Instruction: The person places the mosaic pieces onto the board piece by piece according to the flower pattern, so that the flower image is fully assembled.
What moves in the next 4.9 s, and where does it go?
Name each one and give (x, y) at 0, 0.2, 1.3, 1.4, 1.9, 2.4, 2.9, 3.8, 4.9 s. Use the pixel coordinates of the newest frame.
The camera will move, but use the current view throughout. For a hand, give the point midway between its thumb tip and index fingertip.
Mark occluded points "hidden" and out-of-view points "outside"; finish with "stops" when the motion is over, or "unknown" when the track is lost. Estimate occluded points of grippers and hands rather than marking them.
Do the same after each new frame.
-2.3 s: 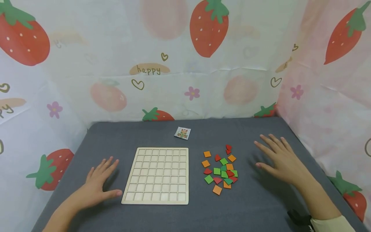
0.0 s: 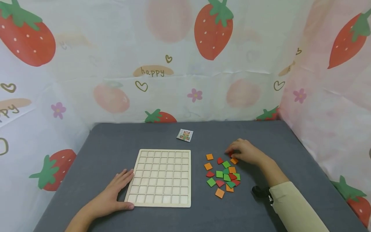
red triangular mosaic piece: (230, 155) (229, 154) (228, 154) (228, 153) (228, 151) (218, 147) (204, 147) (176, 151) (165, 157)
right hand: (223, 152) (223, 152) (222, 150) (222, 151) (222, 148) (213, 146) (200, 148) (173, 151) (163, 157)

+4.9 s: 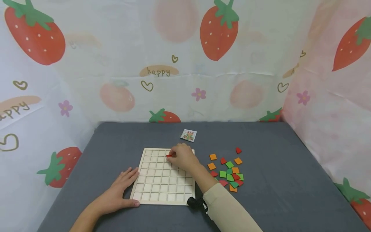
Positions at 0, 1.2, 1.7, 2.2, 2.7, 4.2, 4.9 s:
right hand: (167, 156) (166, 156) (166, 155) (170, 151) (199, 144) (233, 147) (232, 148)

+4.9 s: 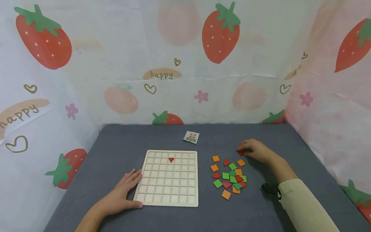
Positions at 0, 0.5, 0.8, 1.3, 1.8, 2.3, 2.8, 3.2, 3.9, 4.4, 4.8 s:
red quarter-circle mosaic piece: (241, 153) (242, 152) (241, 148) (228, 145) (208, 142) (187, 143) (173, 150) (166, 153) (164, 157) stops
right hand: (235, 150) (235, 149) (235, 147) (222, 145) (203, 142) (183, 143) (170, 149) (164, 152) (162, 157) stops

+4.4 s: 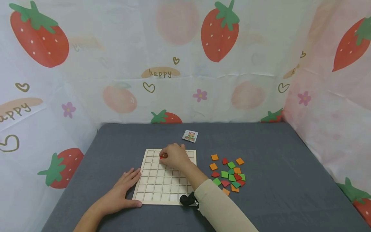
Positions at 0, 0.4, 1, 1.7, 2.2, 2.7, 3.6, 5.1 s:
red quarter-circle mosaic piece: (225, 161) (225, 161) (225, 161) (225, 161) (225, 161) (225, 161) (225, 162) (213, 154)
right hand: (159, 155) (159, 157) (169, 148) (200, 147) (216, 148) (219, 152) (219, 158) (208, 152)

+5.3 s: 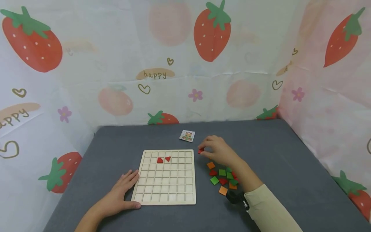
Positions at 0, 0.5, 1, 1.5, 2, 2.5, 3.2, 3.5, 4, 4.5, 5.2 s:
red quarter-circle mosaic piece: (200, 151) (180, 154) (173, 156) (173, 159) stops
right hand: (196, 150) (178, 152) (171, 154) (170, 157) (171, 157) (171, 158) (171, 159) (171, 159) (170, 159) (175, 155) (203, 154)

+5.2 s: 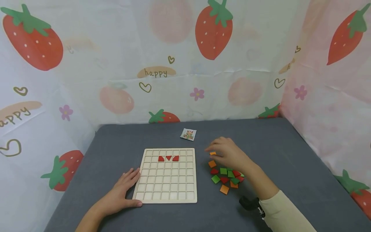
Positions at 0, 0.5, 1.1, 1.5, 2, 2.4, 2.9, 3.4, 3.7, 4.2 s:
orange square mosaic piece: (213, 154) (213, 154) (213, 154) (213, 154) (213, 155) (213, 155) (211, 151) (200, 147) (190, 149) (175, 155)
right hand: (204, 153) (216, 153) (214, 150) (211, 150) (208, 152) (208, 152) (206, 149) (196, 146) (186, 147) (172, 153)

